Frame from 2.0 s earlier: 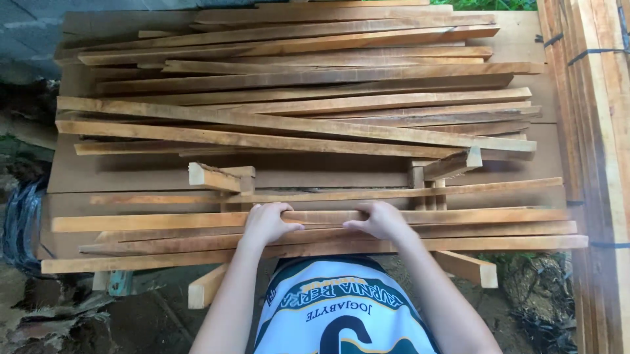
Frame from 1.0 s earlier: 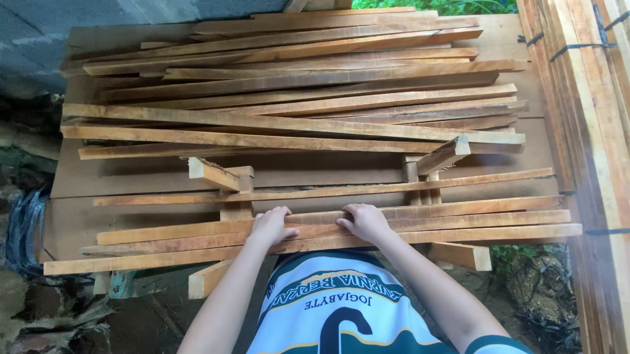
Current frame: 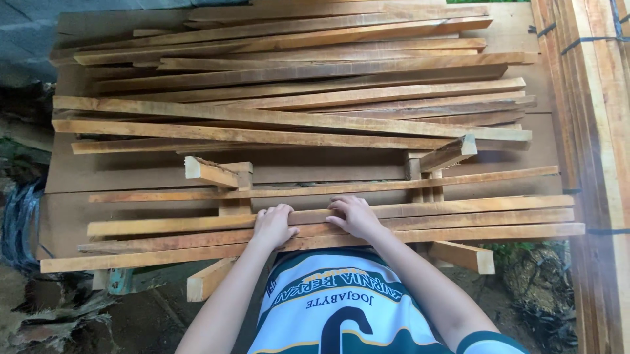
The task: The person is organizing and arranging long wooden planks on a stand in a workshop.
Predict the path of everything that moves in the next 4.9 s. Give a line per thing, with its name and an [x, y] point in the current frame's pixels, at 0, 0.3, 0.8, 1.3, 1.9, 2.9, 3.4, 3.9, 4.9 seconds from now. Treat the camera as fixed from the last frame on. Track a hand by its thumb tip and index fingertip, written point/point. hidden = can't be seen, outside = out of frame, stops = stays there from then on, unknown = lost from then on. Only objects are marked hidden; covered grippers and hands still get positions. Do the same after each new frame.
left hand: [295, 231]/[291, 213] [297, 231]/[294, 213] [302, 249]/[296, 212] [301, 247]/[294, 211] [301, 249]/[293, 210] [300, 247]/[293, 211] [297, 256]/[293, 215] [300, 258]/[293, 215] [318, 228]/[311, 212]
right hand: [329, 220]/[329, 209] [326, 218]/[327, 208] [321, 217]/[328, 211] [328, 218]/[332, 207] [330, 224]/[331, 215] [318, 212]/[325, 213] [307, 205]/[335, 215] [313, 216]/[330, 215] [340, 194]/[350, 189]

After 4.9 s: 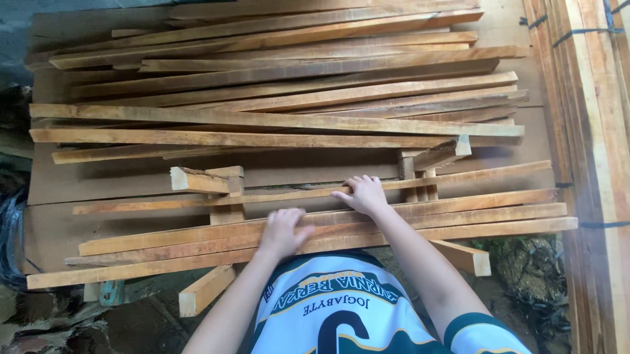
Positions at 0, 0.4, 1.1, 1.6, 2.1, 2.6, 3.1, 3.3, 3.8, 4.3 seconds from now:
long reddish-tan wooden plank: [256, 24] [256, 24] [256, 24] [256, 24] [256, 24] [256, 24] [256, 24] [256, 24] [256, 24] [276, 34]
pale wooden plank with tapered end: [268, 38] [268, 38] [268, 38] [268, 38] [268, 38] [268, 38] [268, 38] [268, 38] [268, 38] [283, 51]
left hand: [313, 230]/[304, 214] [320, 244]/[306, 213] [319, 244]/[300, 230] [308, 256]/[302, 215] [310, 254]/[303, 212] [310, 250]/[302, 210] [311, 251]/[302, 209] [313, 229]/[303, 217] [269, 61]/[257, 41] [241, 66]/[228, 44]
right hand: [334, 194]/[344, 188] [332, 209]/[334, 195] [308, 227]/[341, 222] [314, 223]/[330, 211] [323, 258]/[322, 208] [309, 234]/[324, 212] [312, 227]/[318, 207] [319, 202]/[319, 199] [321, 66]/[326, 44] [339, 47]/[332, 33]

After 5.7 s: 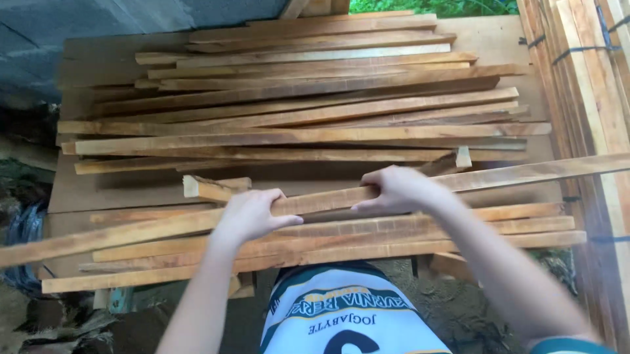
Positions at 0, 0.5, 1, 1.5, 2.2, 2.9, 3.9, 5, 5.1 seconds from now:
long reddish-tan wooden plank: [320, 202] [316, 230] [316, 244] [316, 256] [315, 250] [315, 259] [311, 257] [307, 235] [309, 236]
left hand: [297, 220]/[282, 208] [292, 248]/[285, 231] [297, 257]/[291, 240] [300, 267]/[299, 249] [328, 228]/[310, 219] [316, 233]/[302, 228] [320, 238]/[305, 226] [307, 245]/[305, 232] [307, 245]/[306, 232]
right hand: [357, 213]/[364, 196] [343, 242]/[346, 222] [346, 251]/[347, 235] [356, 264]/[355, 245] [349, 257]/[352, 238] [337, 270]/[346, 251] [340, 265]/[339, 247] [331, 244]/[331, 225] [332, 244]/[331, 225]

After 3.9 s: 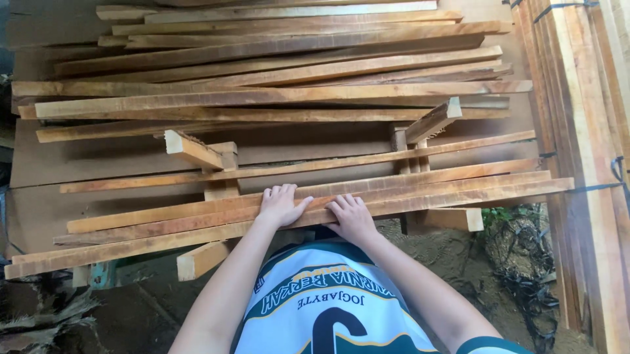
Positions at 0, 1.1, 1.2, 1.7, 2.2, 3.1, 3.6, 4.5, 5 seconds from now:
long reddish-tan wooden plank: [300, 217] [297, 196] [298, 197] [302, 198] [299, 192] [298, 171] stops
pale wooden plank with tapered end: [283, 95] [283, 95] [283, 95] [283, 95] [283, 95] [289, 78] [304, 84] [314, 210] [310, 229]
left hand: [310, 197]/[294, 188] [296, 205]/[294, 194] [296, 205]/[295, 193] [300, 207]/[297, 191] [301, 203]/[294, 193] [277, 116]/[270, 94] [275, 122]/[272, 106] [292, 221]/[288, 206] [295, 240]/[288, 221]
right hand: [330, 225]/[330, 206] [321, 203]/[320, 184] [322, 203]/[321, 184] [321, 205]/[323, 187] [315, 201]/[326, 187] [326, 111]/[331, 88] [338, 111]/[334, 89] [346, 212]/[346, 193] [343, 229]/[351, 217]

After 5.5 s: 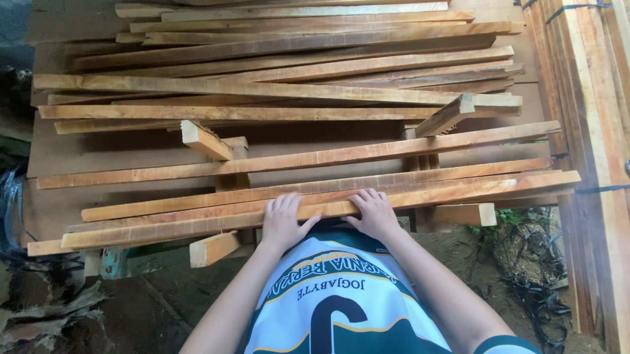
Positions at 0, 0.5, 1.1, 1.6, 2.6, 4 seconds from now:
left hand: [318, 218]/[302, 199] [325, 198]/[307, 177] [326, 201]/[307, 181] [326, 202]/[309, 182] [332, 199]/[310, 180] [331, 199]/[310, 180]
right hand: [348, 218]/[350, 199] [335, 218]/[342, 200] [333, 219]/[341, 204] [330, 221]/[341, 207] [332, 216]/[338, 208] [336, 218]/[337, 202]

